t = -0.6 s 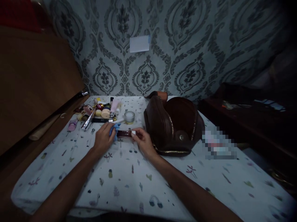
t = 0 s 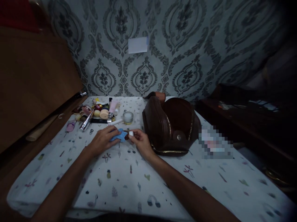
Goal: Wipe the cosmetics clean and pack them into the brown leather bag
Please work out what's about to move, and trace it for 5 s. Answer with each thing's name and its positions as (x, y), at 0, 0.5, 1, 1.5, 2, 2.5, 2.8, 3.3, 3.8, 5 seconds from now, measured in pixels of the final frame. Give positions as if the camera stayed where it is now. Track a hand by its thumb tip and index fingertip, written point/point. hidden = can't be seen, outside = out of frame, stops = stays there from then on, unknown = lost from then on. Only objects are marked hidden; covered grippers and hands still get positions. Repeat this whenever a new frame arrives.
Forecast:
blue cleaning cloth: (120, 136) (110, 133) (115, 136) (108, 143) (112, 140) (112, 143) (112, 146) (112, 146) (115, 145) (117, 146)
dark brown bottle with white cap: (126, 135) (121, 137) (121, 140) (120, 142) (119, 144) (119, 145) (122, 146) (122, 143) (124, 143) (127, 146)
left hand: (120, 138)/(121, 135) (112, 132)/(113, 131) (118, 135)/(121, 133) (115, 135)/(115, 138) (118, 135)/(120, 136) (122, 136)/(120, 141) (120, 147)/(121, 145) (120, 154)/(119, 144) (123, 147)/(117, 144) (125, 140)/(122, 143)
right hand: (128, 135)/(130, 132) (128, 134)/(129, 133) (127, 139)/(124, 135) (126, 138)/(126, 135) (126, 136)/(125, 135) (126, 138)/(125, 134) (126, 137)/(126, 135) (128, 136)/(126, 131) (129, 134)/(127, 129) (131, 133)/(129, 129)

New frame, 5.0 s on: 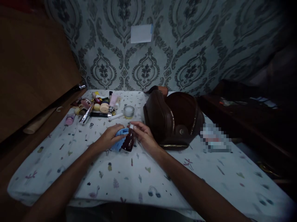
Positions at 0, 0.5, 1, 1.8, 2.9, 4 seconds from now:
blue cleaning cloth: (120, 139) (120, 144) (121, 137) (120, 136) (124, 132) (135, 129)
dark brown bottle with white cap: (129, 140) (130, 138) (125, 145) (125, 146) (131, 141) (162, 103)
left hand: (127, 133)/(124, 136) (127, 148)/(125, 147) (125, 129)/(125, 132) (122, 128)/(119, 129) (125, 124)/(124, 120) (157, 104)/(159, 98)
right hand: (133, 127)/(131, 123) (133, 126)/(130, 123) (122, 146)/(124, 122) (126, 143)/(122, 139) (130, 147)/(128, 131) (183, 104)/(184, 94)

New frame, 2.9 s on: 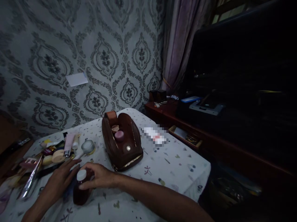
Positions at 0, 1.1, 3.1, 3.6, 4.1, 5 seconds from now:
blue cleaning cloth: (71, 183) (61, 185) stops
dark brown bottle with white cap: (81, 189) (100, 136) (116, 127) (118, 127) (118, 127) (119, 124)
left hand: (78, 168)/(81, 162) (102, 134)/(105, 127) (114, 128)/(112, 128) (116, 128)/(117, 126) (117, 128)/(116, 129) (120, 135)/(120, 133)
right hand: (76, 199)/(79, 177) (95, 142)/(102, 130) (116, 126)/(116, 122) (118, 126)/(118, 122) (120, 127)/(117, 122) (121, 124)/(119, 122)

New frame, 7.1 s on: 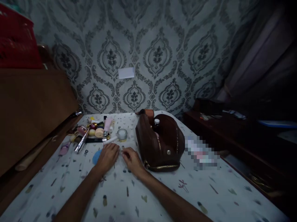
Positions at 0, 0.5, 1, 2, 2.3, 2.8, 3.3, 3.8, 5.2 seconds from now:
pale yellow cream tube: (112, 126) (112, 126) hidden hidden hidden (113, 125) (111, 127) (104, 140) (117, 156)
left hand: (118, 150)/(120, 151) (111, 142)/(113, 137) (109, 136)/(113, 132) (114, 128)/(114, 126) (113, 127)/(115, 127) (109, 126)/(111, 123) (111, 130)/(110, 127) (102, 141)/(101, 137) (111, 156)/(111, 151)
right hand: (124, 154)/(121, 152) (125, 156)/(121, 155) (126, 157)/(121, 156) (125, 157)/(121, 156) (125, 157)/(122, 156) (126, 157)/(122, 157) (126, 158)/(122, 157) (124, 157)/(122, 150) (119, 162)/(118, 156)

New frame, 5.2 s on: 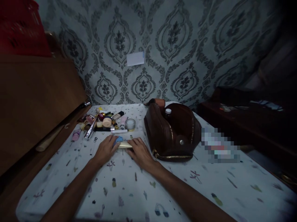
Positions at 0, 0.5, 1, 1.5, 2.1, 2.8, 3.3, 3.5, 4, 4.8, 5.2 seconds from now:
blue cleaning cloth: (119, 140) (126, 139) (126, 140) (123, 135) (130, 140) (127, 142) (121, 139) stops
pale yellow cream tube: (124, 145) (127, 147) (129, 145) (133, 140) (130, 149) (126, 150) (123, 146) (125, 147) (124, 147) (123, 145) (125, 147)
left hand: (119, 144)/(119, 140) (123, 133)/(121, 141) (120, 136)/(126, 132) (123, 136)/(120, 133) (126, 145)/(129, 141) (122, 137)/(121, 147) (116, 132)/(116, 141) (115, 132)/(116, 141) (117, 131)/(117, 140) (117, 131)/(120, 137) (118, 132)/(117, 140)
right hand: (127, 151)/(125, 145) (131, 149)/(130, 147) (129, 151)/(131, 149) (131, 147)/(133, 146) (128, 154)/(129, 151) (128, 156)/(128, 151) (128, 147)/(126, 143) (125, 154)/(127, 141) (129, 152)/(125, 142) (125, 150)/(126, 144) (126, 154)/(127, 142)

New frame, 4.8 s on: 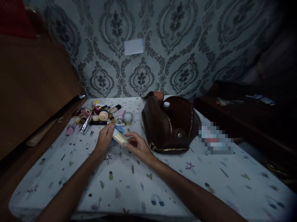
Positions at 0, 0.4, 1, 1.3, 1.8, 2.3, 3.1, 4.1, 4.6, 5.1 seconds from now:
left hand: (114, 124)/(117, 130) (115, 125)/(114, 133) (113, 124)/(113, 132) (114, 124)/(113, 132) (115, 125)/(114, 133) (114, 125)/(114, 132) (114, 124)/(113, 132) (109, 121)/(113, 128) (106, 121)/(114, 125) (118, 127)/(122, 134)
right hand: (123, 143)/(124, 137) (124, 148)/(124, 135) (123, 142)/(124, 135) (126, 139)/(125, 138) (120, 153)/(122, 137) (121, 148)/(121, 142) (124, 151)/(122, 138) (124, 139)/(121, 143) (122, 143)/(123, 144) (123, 143)/(127, 141)

